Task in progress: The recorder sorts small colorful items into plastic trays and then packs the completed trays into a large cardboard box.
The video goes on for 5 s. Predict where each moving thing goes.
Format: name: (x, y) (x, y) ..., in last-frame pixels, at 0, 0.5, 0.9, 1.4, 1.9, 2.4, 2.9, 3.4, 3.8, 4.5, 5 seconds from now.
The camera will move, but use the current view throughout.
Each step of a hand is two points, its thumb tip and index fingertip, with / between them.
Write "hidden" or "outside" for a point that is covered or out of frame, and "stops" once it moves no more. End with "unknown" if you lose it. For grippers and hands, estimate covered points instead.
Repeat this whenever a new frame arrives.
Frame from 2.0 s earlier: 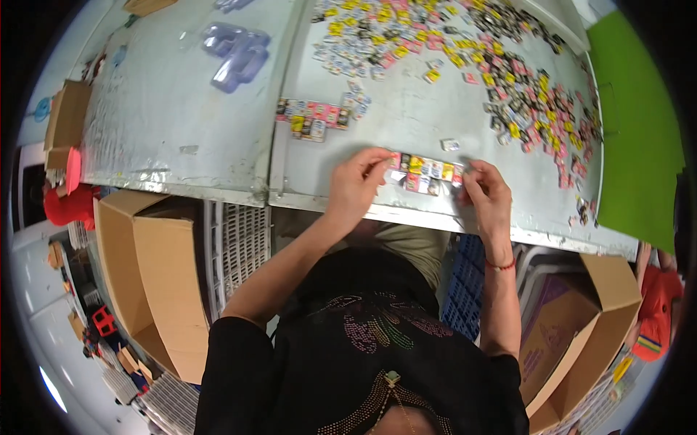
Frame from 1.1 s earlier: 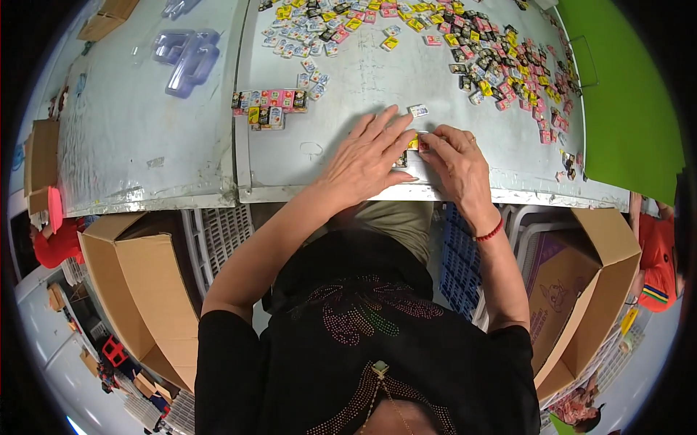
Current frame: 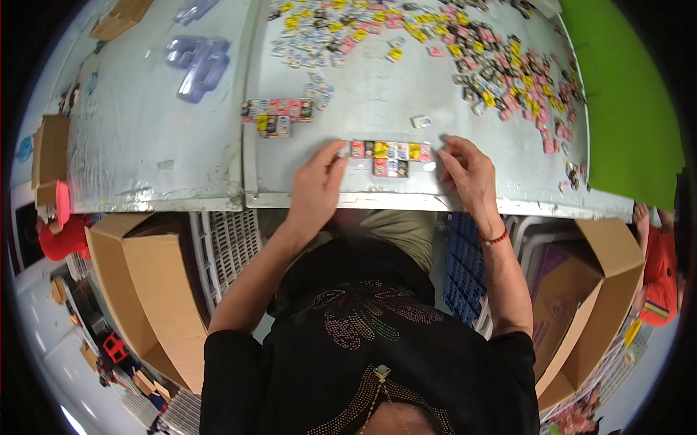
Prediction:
clear tray filled with colorful items: (390, 156) (368, 141) (283, 113) stops
empty clear plastic tray: (205, 72) (205, 72) (205, 72) (207, 58) (226, 59) (223, 58) (222, 58) (221, 58) (229, 61) (401, 162) (386, 153)
left hand: (346, 163)/(343, 146) (323, 134)/(323, 121) (247, 102)/(245, 91) (221, 65)/(214, 59) (226, 67)/(224, 68) (221, 69)/(223, 63) (215, 76)/(223, 55) (214, 73)/(221, 63) (219, 66)/(219, 58) (381, 186)/(390, 173) (406, 119)/(408, 100)
right hand: (444, 154)/(444, 142) (420, 135)/(419, 128) (326, 99)/(329, 93) (363, 129)/(364, 123) (366, 139)/(364, 132) (364, 141)/(362, 134) (365, 142)/(363, 134) (363, 142)/(362, 133) (361, 143)/(362, 133) (479, 132)/(488, 119) (447, 101)/(458, 81)

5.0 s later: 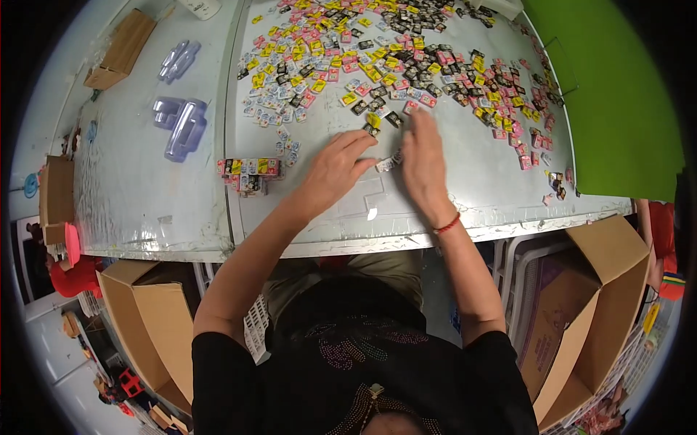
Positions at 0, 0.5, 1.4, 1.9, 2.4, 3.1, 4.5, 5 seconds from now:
small white packet: (386, 165) (386, 165) (390, 162) (393, 154) stops
small black packet: (370, 129) (367, 132) (378, 158) (375, 157) (373, 149) (380, 151) stops
small white and blue packet: (397, 158) (398, 156) (402, 151) (404, 143) (416, 153) (401, 152) stops
small pink packet: (411, 108) (410, 135) (410, 162) (412, 149) (412, 151) stops
small yellow packet: (374, 120) (374, 120) (374, 120) (374, 120) (374, 120) (376, 115) (371, 153) (371, 153)
left hand: (370, 162)/(370, 143) (372, 139)/(371, 122) (382, 171)/(395, 151) (380, 167)/(387, 149) (380, 160)/(380, 138) (374, 123)/(375, 110) (317, 94)/(314, 87) (353, 92)/(354, 80)
right hand: (410, 136)/(418, 113) (416, 148)/(417, 130) (409, 170)/(415, 158) (409, 154)/(409, 132) (422, 163)/(420, 144) (424, 135)/(425, 119) (386, 108)/(385, 90) (363, 97)/(367, 91)

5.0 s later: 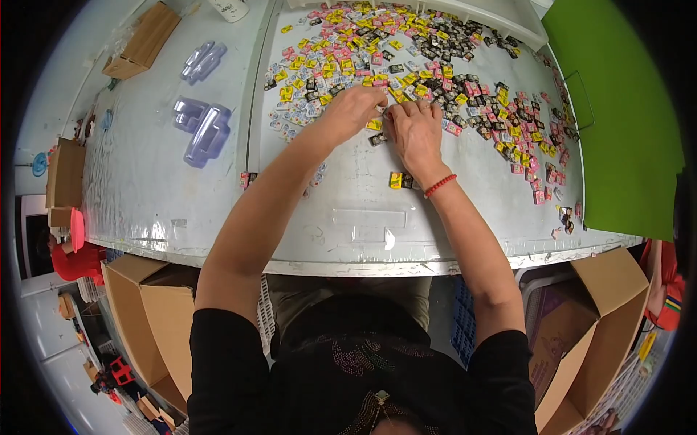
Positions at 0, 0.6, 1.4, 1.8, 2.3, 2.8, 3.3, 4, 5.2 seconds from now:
small white packet: (419, 180) (419, 180) (419, 180) (419, 180) (416, 168) (416, 158) (419, 160) (416, 177) (416, 178)
left hand: (380, 113)/(382, 101) (378, 186)/(379, 173) (393, 188)/(400, 162) (385, 188)/(392, 162) (389, 183)/(397, 157) (394, 181)/(404, 156) (411, 181)/(425, 149) (412, 185)/(423, 162) (387, 190)/(396, 162)
right hand: (390, 119)/(394, 113) (462, 193)/(463, 173) (449, 206)/(461, 177) (440, 194)/(449, 167) (436, 187)/(434, 156) (427, 182)/(426, 150) (428, 181)/(431, 156) (435, 183)/(435, 163) (437, 186)/(434, 163)

